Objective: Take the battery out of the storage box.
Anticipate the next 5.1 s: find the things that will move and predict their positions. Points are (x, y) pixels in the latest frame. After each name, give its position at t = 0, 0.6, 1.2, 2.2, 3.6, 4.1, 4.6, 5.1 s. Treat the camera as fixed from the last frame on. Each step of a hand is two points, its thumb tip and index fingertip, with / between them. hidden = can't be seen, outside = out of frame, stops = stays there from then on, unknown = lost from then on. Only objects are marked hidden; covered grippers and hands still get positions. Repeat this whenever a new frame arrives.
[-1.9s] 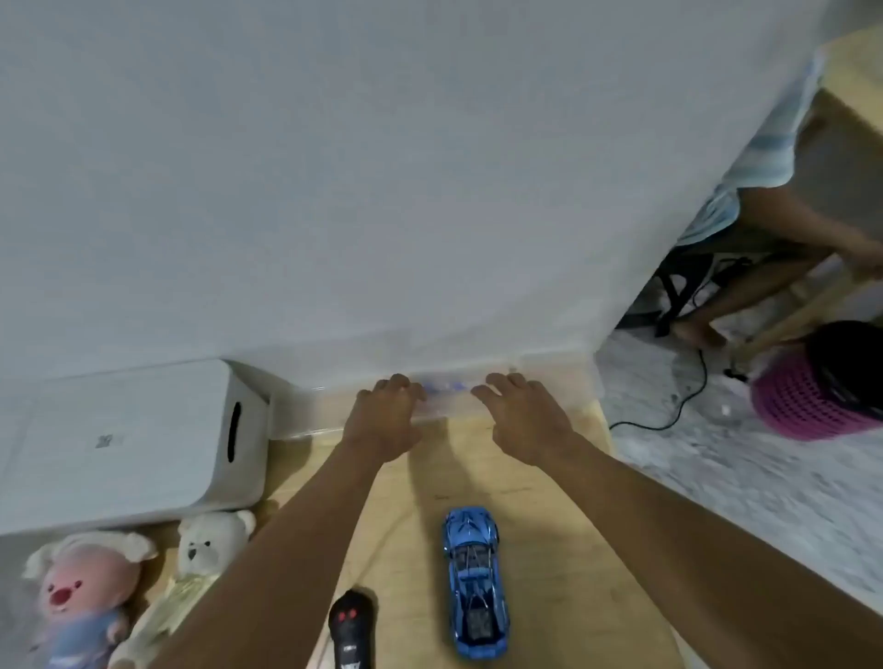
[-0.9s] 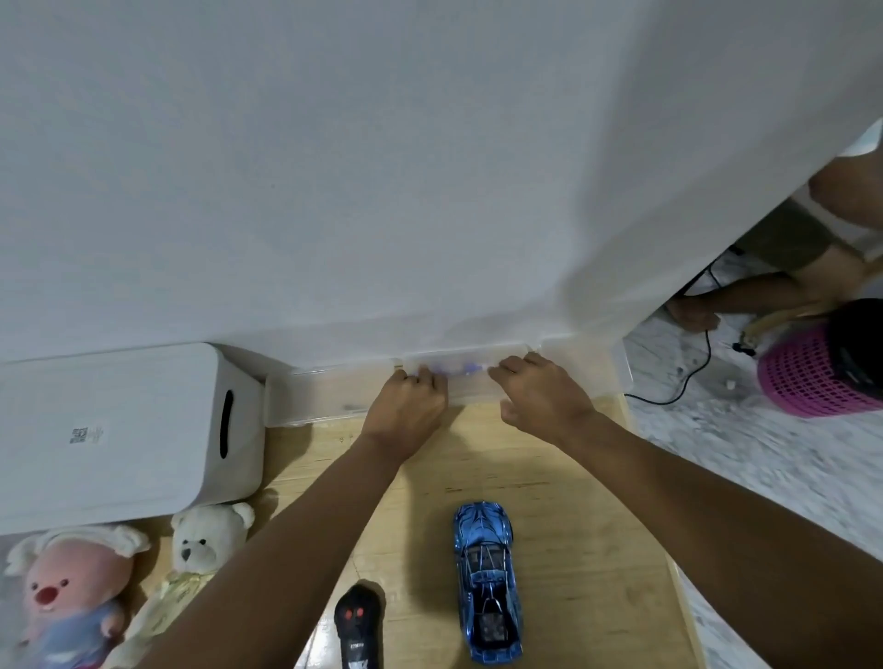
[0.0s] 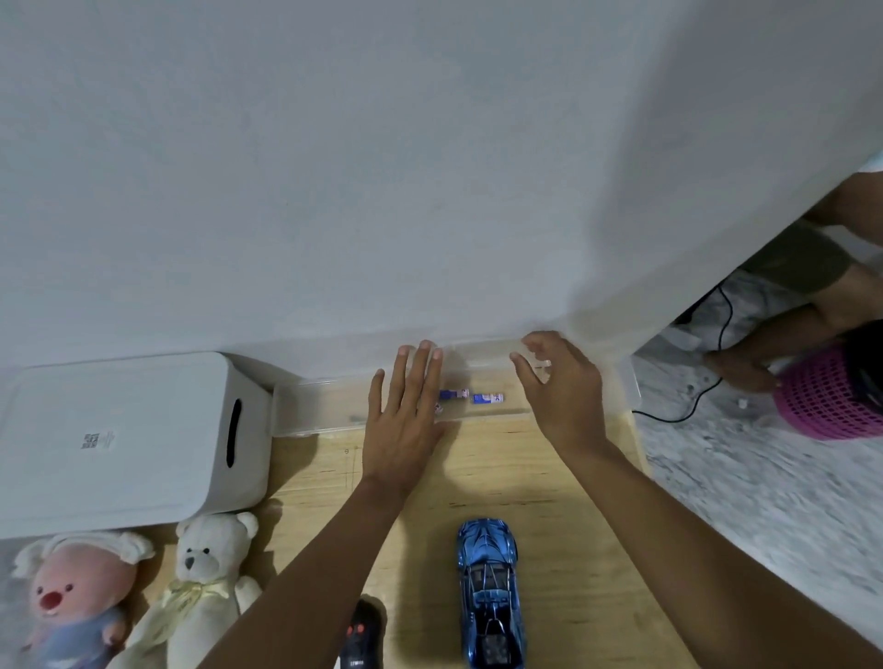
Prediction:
bunch of blue AA batteries: (470, 397) (466, 414) (468, 404) (464, 394) (459, 391) (473, 439) (487, 438) (486, 433)
right hand: (519, 358)/(529, 348) (492, 406)/(487, 407) (475, 398)/(468, 390) (460, 410)/(462, 395) (456, 391)/(454, 387) (487, 445)/(479, 427) (491, 453)/(486, 430) (494, 458)/(494, 447)

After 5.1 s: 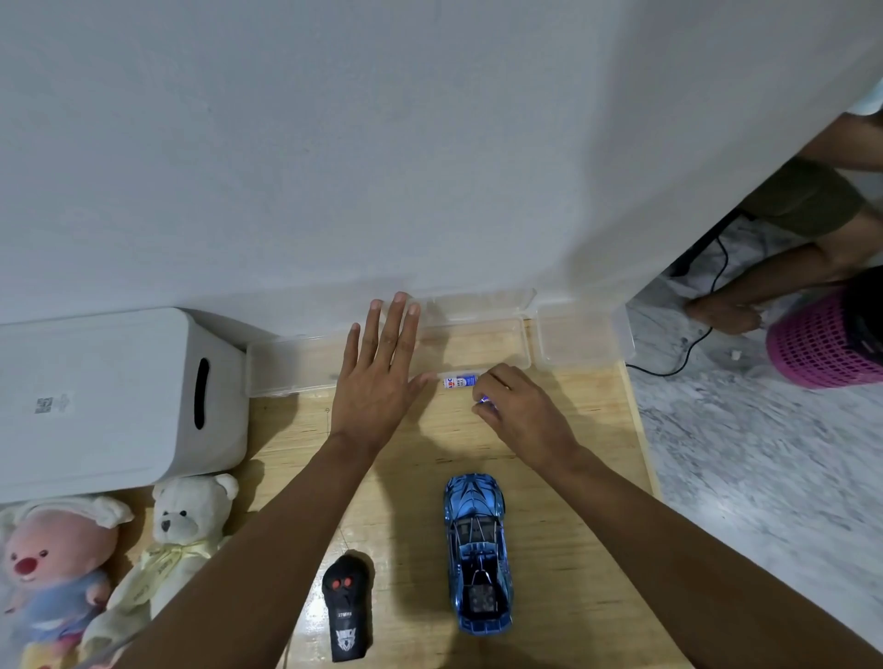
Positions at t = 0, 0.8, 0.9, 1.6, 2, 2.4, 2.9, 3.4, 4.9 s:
left hand: (433, 370)/(405, 308) (434, 370)/(405, 308) (433, 370)/(405, 308) (430, 385)/(412, 332) (425, 415)/(417, 368) (295, 405)/(295, 352) (276, 390)/(287, 339) (308, 376)/(292, 343) (313, 380)/(258, 321)
right hand: (481, 413)/(481, 402) (493, 409)/(491, 387) (492, 406)/(494, 387) (515, 342)/(512, 322) (509, 377)/(503, 361) (404, 394)/(380, 360) (398, 406)/(379, 390) (354, 371)/(351, 350) (340, 371)/(332, 359)

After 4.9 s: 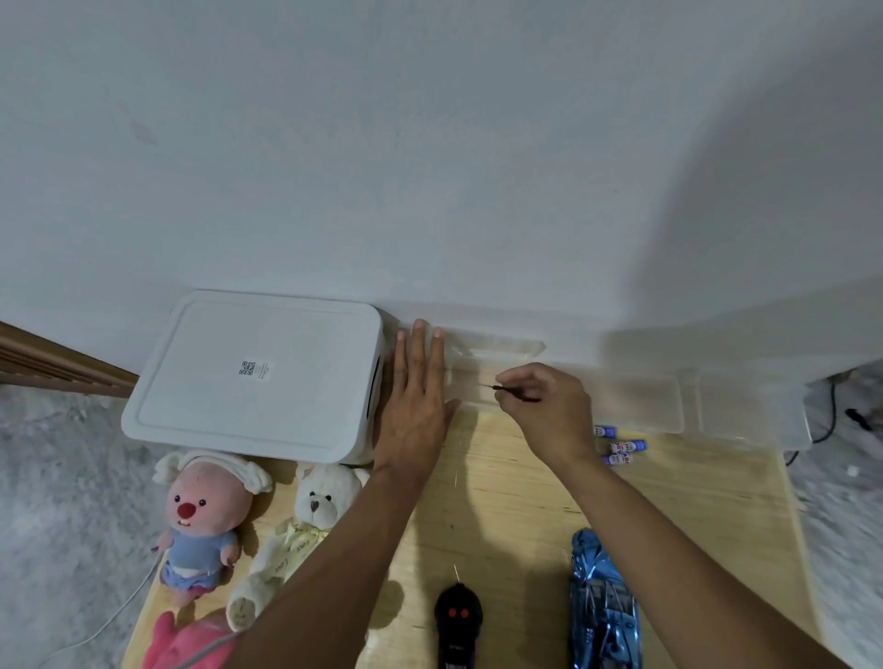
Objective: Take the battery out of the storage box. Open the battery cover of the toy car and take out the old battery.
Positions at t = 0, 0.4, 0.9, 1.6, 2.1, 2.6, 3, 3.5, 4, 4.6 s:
blue toy car: (603, 607) (603, 607) (603, 607) (603, 607) (608, 620) (622, 622) (640, 617) (669, 640) (673, 628) (663, 632)
small black screwdriver: (508, 389) (518, 338) hidden hidden hidden (740, 648) (769, 666) outside outside (850, 650)
black battery cover: hidden hidden hidden hidden hidden hidden hidden outside (686, 652) (680, 655)
left hand: (458, 397)/(432, 331) (459, 401)/(433, 332) (461, 402)/(432, 333) (470, 458)/(459, 423) (608, 617)/(599, 556) (643, 616)/(628, 551) (611, 582)/(635, 556) (630, 617)/(642, 547) (675, 652)/(679, 586) outside/(652, 602)
right hand: (499, 396)/(497, 382) (523, 337)/(529, 305) (512, 367)/(515, 344) (559, 468)/(554, 441) (645, 641)/(635, 579) (671, 633)/(667, 597) (688, 642)/(692, 588) (710, 666)/(729, 611) (781, 666)/outside (811, 652)/(843, 648)

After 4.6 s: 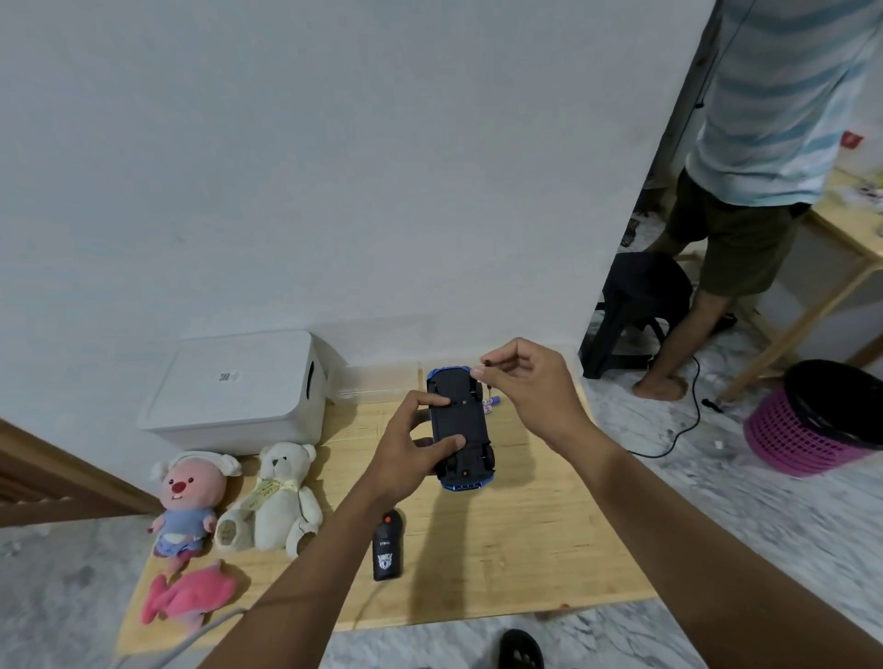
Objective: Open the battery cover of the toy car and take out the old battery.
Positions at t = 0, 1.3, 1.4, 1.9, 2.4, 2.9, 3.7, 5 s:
blue toy car: (461, 428) (461, 435) (461, 435) (462, 444) (459, 443) (458, 444) (453, 441) (454, 457)
small black screwdriver: (487, 367) (476, 387) (476, 387) (467, 395) (462, 393) (464, 390) (460, 386) hidden
black battery cover: (462, 426) (457, 442) (457, 443) (458, 448) (452, 444) (448, 441) (441, 434) (449, 433)
left hand: (463, 439)/(447, 406) (463, 449)/(455, 406) (464, 450)/(453, 410) (465, 457)/(454, 419) (464, 458)/(452, 419) (464, 459)/(451, 420) (460, 458)/(447, 420) (457, 477)/(450, 438)
right hand: (475, 372)/(487, 368) (468, 389)/(484, 387) (467, 391)/(483, 387) (469, 396)/(462, 388) (461, 390)/(457, 384) (465, 388)/(463, 384) (462, 390)/(459, 380) (464, 457)/(463, 430)

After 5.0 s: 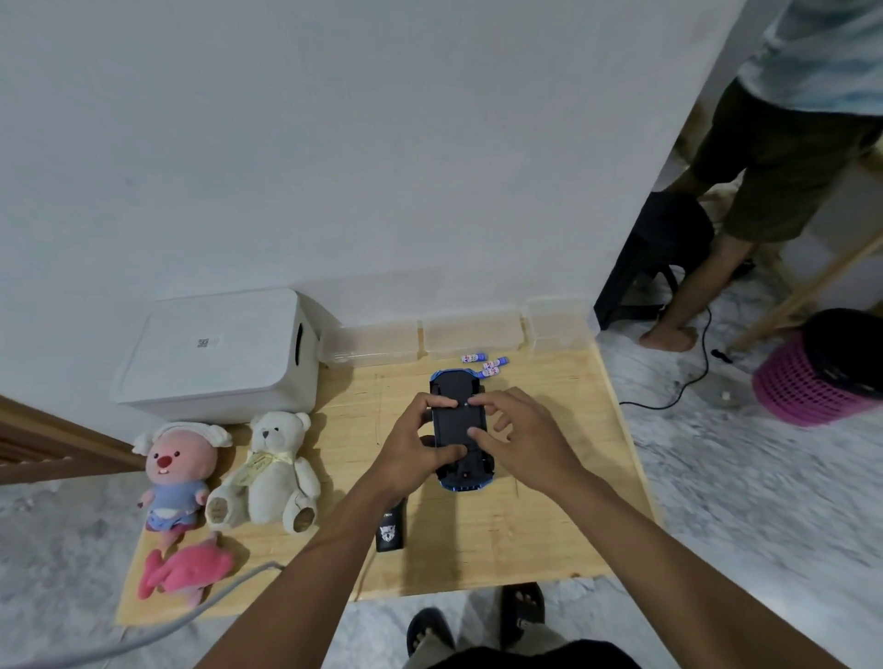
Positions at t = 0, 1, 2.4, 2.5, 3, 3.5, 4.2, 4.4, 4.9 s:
bunch of blue AA batteries: hidden (468, 437) (453, 432) (452, 428) (461, 427) (471, 425) (465, 438) (501, 411) (464, 440)
black battery cover: (459, 426) (541, 431) (561, 461) stops
left hand: (465, 453)/(456, 410) (469, 465)/(465, 404) (468, 466)/(450, 394) (464, 463)/(448, 392) (465, 455)/(451, 385) (471, 461)/(457, 389) (471, 471)/(459, 401) (471, 471)/(457, 399) (481, 472)/(454, 393)
right hand: (472, 431)/(470, 401) (555, 432)/(547, 415) (455, 412)/(469, 411) (461, 408)/(471, 410) (515, 384)/(504, 375) (455, 420)/(485, 425) (454, 438)/(455, 425) (489, 410)/(488, 408) (473, 433)/(488, 437)

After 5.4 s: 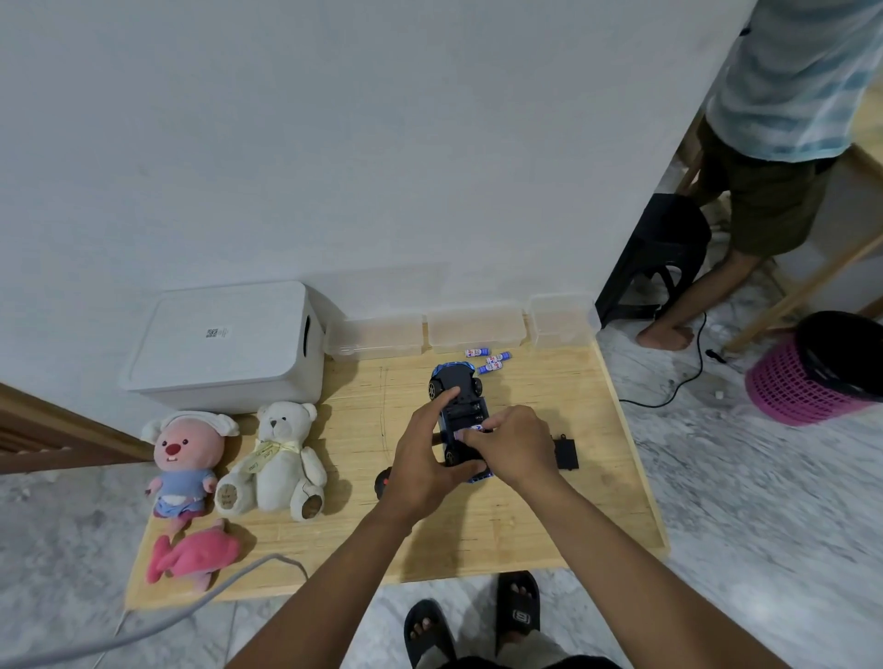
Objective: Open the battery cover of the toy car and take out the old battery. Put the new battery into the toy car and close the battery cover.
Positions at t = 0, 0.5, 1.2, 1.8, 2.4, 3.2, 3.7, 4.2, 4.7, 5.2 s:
blue toy car: (459, 419) (459, 419) (460, 448) (439, 429) stops
bunch of blue AA batteries: (477, 429) (474, 422) (502, 460) (611, 363) (600, 337) (608, 337) (608, 334) (617, 336) (604, 326) (559, 320)
small clear plastic box: (564, 317) (564, 317) (564, 317) (564, 317) (570, 316) (571, 314) (575, 303) stops
left hand: (485, 466)/(458, 390) (481, 463)/(454, 388) (459, 486)/(455, 416) (511, 354)/(506, 316) (556, 345)/(552, 305) (558, 329)/(552, 307) (565, 318)/(557, 281) (567, 323)/(552, 280) (560, 328)/(542, 281) (560, 327)/(541, 283)
right hand: (460, 428)/(484, 426) (467, 407)/(470, 402) (478, 461)/(479, 424) (585, 362)/(584, 349) (583, 341)/(587, 298) (583, 338)/(591, 302) (579, 340)/(612, 283) (590, 329)/(609, 296) (585, 325)/(585, 298) (558, 319)/(550, 314)

